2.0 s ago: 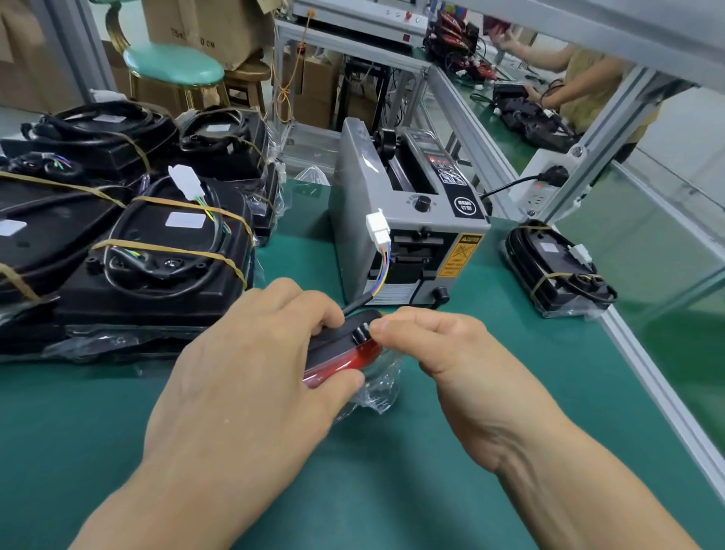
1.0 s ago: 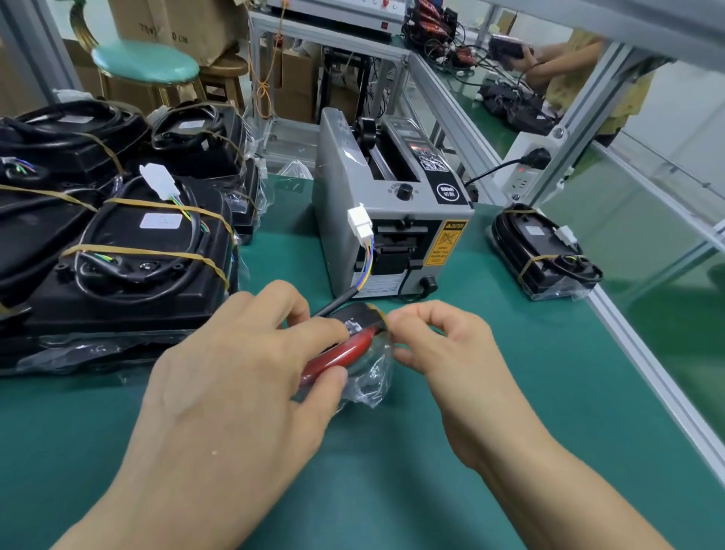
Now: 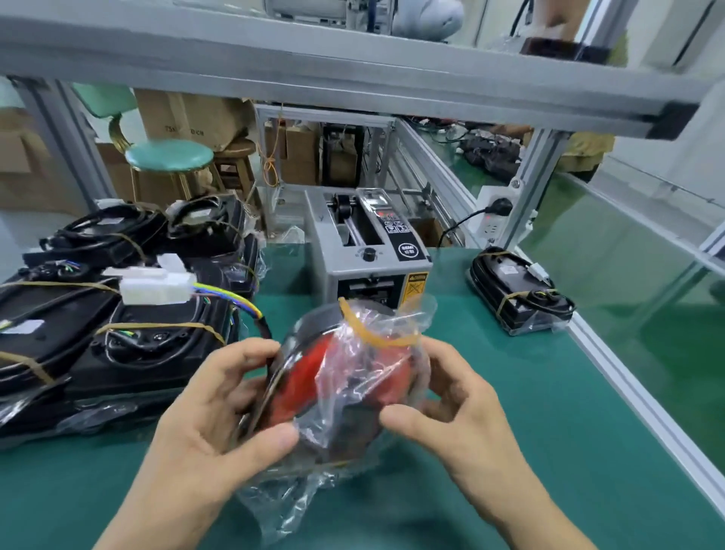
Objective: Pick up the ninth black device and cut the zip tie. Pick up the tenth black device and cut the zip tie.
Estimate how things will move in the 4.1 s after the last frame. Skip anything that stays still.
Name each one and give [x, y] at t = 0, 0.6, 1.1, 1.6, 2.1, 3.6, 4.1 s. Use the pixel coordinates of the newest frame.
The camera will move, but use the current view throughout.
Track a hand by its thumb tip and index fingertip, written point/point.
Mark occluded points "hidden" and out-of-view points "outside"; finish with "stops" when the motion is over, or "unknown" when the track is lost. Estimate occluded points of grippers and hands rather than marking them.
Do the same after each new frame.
black and red lamp unit in plastic wrap: [334, 391] [323, 439] [303, 448] outside outside hidden hidden
left hand: [305, 456]/[284, 352] [339, 479]/[330, 367] [343, 500]/[332, 384] outside outside/[67, 544] [185, 207]/[186, 218] [449, 365]/[453, 345]
right hand: [378, 422]/[386, 350] [361, 416]/[368, 413] [356, 493]/[384, 356] outside/[185, 443] outside/[12, 482] [498, 320]/[500, 301] [484, 301]/[538, 260]

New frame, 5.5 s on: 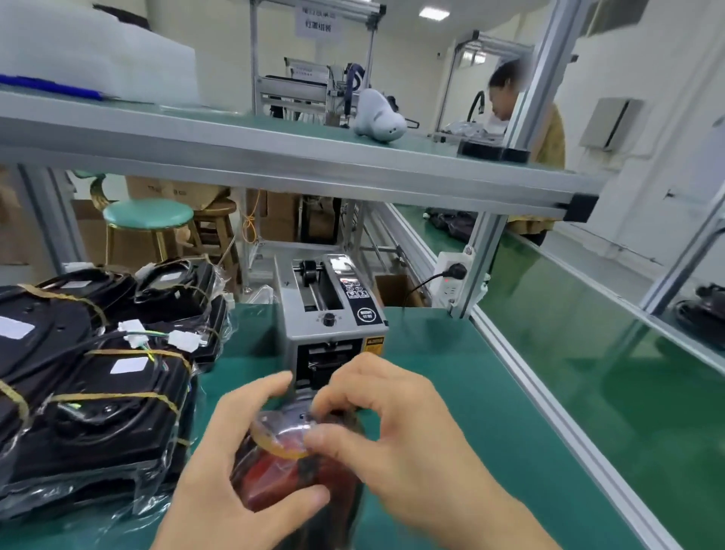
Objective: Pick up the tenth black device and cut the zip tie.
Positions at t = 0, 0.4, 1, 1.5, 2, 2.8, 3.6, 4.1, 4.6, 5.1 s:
black and red lamp unit in plastic wrap: [297, 476] [296, 424] [291, 425] [255, 458] [233, 459] [234, 433] [219, 427] [218, 443] stops
right hand: [300, 437]/[303, 424] [312, 380]/[299, 374] [304, 423]/[307, 429] [357, 377]/[348, 383] [339, 351]/[338, 356] [344, 366]/[339, 372] [299, 370]/[301, 386] [273, 405]/[268, 421] [266, 406]/[263, 427] [258, 412]/[257, 433]

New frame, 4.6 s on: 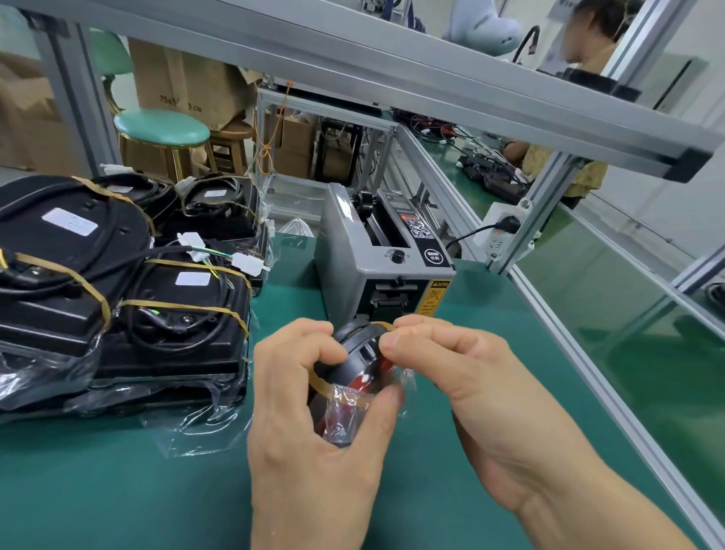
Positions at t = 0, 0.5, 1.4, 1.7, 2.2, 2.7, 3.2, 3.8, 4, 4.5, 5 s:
black and red lamp unit in plastic wrap: [353, 380] [351, 381] [350, 379] [346, 370] [347, 375] [351, 374] [337, 404] [346, 436] [342, 427] [343, 428] [334, 431]
left hand: [411, 392]/[357, 348] [415, 391]/[371, 353] [407, 389]/[381, 362] [402, 380]/[351, 347] [408, 381]/[358, 349] [396, 377]/[371, 355] [348, 381]/[342, 332] [328, 465]/[325, 382] [333, 469]/[323, 376] [322, 493]/[326, 396] [306, 489]/[315, 392]
right hand: [375, 343]/[377, 364] [371, 349]/[378, 370] [364, 342]/[366, 367] [365, 335]/[378, 373] [364, 345]/[372, 370] [378, 341]/[397, 320] [346, 453]/[347, 343] [352, 452]/[341, 395] [361, 406]/[361, 421] [434, 316]/[435, 328] [392, 293]/[404, 302]

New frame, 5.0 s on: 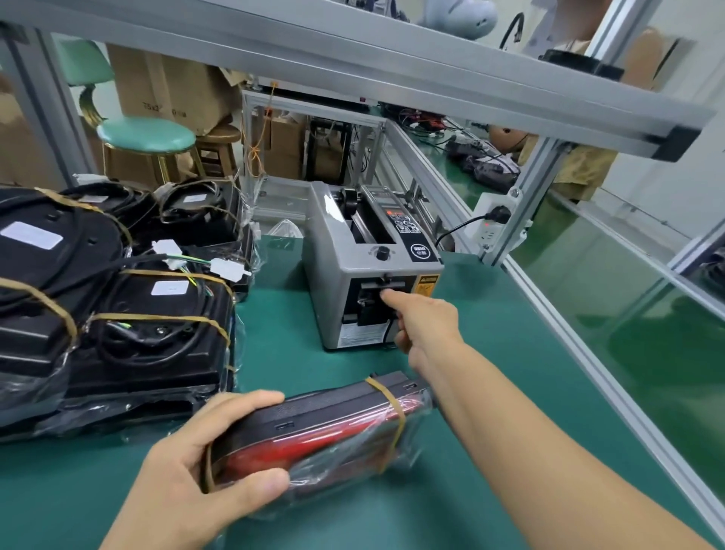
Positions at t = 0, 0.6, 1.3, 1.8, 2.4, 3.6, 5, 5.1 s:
black and red lamp unit in plastic wrap: [317, 440] [305, 425] [298, 436] [312, 435] [310, 435] [307, 441] [280, 440] [278, 444]
left hand: [289, 504]/[296, 400] [339, 473]/[312, 397] [341, 475]/[290, 422] [348, 473]/[316, 427] [345, 467]/[319, 438] [291, 491]/[296, 412] [357, 398]/[347, 381] [359, 401]/[348, 386]
right hand: [379, 291]/[391, 300] [330, 400]/[335, 416] [308, 417]/[308, 429] [312, 425]/[312, 431] [315, 427]/[314, 431] [373, 430]/[371, 354] [380, 292]/[386, 298] [380, 295]/[393, 299]

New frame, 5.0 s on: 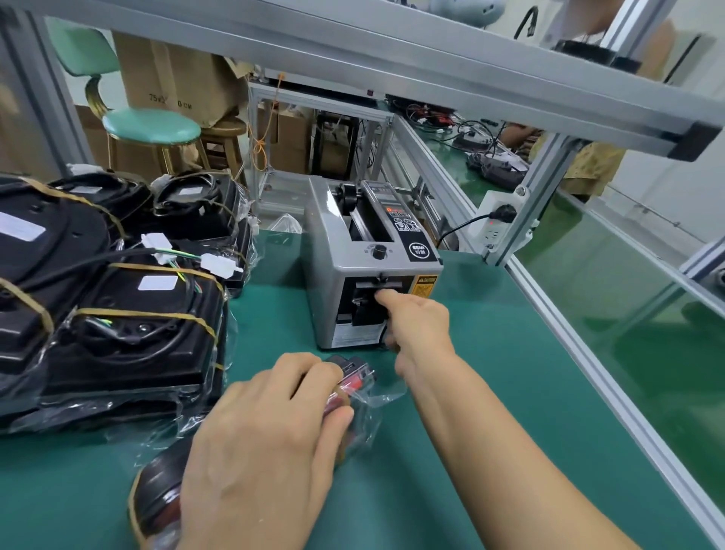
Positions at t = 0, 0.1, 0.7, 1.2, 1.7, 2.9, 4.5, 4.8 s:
black and red lamp unit in plastic wrap: [261, 448] [258, 452] [256, 464] [253, 469] [255, 471] [329, 433] [277, 387] [291, 383]
left hand: [344, 406]/[334, 387] [345, 409]/[336, 392] [348, 437]/[328, 403] [358, 434]/[335, 400] [358, 440]/[354, 393] [356, 415]/[348, 335] [270, 375]/[241, 329] [303, 371]/[260, 331]
right hand: [376, 293]/[382, 299] [375, 296]/[388, 301] [358, 366]/[360, 379] [351, 371]/[354, 380] [349, 375]/[358, 391] [356, 427]/[362, 374] [380, 292]/[380, 297] [380, 294]/[385, 302]

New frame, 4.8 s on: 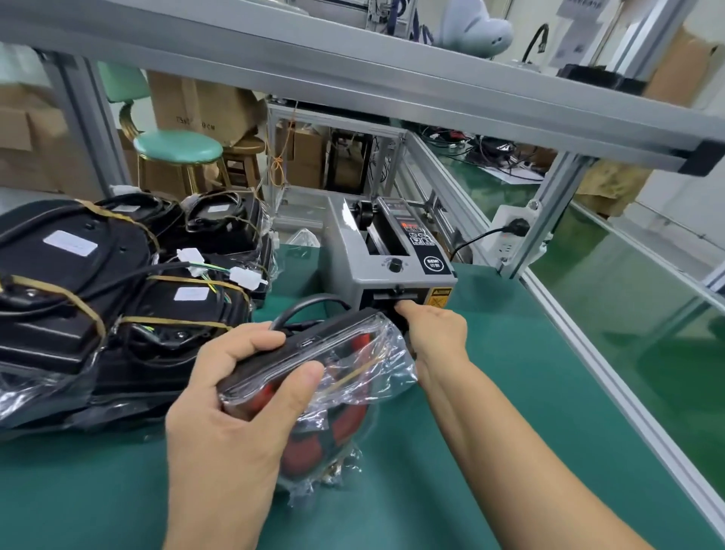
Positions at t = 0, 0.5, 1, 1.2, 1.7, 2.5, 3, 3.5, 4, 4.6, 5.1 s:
black and red lamp unit in plastic wrap: [315, 386] [329, 348] [320, 353] [317, 354] [324, 351] [325, 356] [329, 355] [338, 358] [340, 341] [368, 394] [364, 396]
left hand: [326, 375]/[287, 337] [354, 366]/[330, 327] [348, 363]/[324, 320] [346, 365]/[325, 323] [358, 360]/[334, 327] [353, 365]/[329, 326] [363, 363]/[354, 329] [361, 369]/[353, 343] [350, 356]/[353, 316] [352, 364]/[333, 339] [348, 413]/[351, 419]
right hand: [394, 305]/[399, 313] [345, 313]/[339, 322] [337, 323]/[336, 328] [338, 325]/[334, 332] [336, 326]/[337, 332] [342, 321]/[333, 324] [346, 330]/[351, 342] [372, 326]/[360, 300] [361, 312]/[368, 285] [370, 415]/[377, 328] [361, 420]/[374, 339]

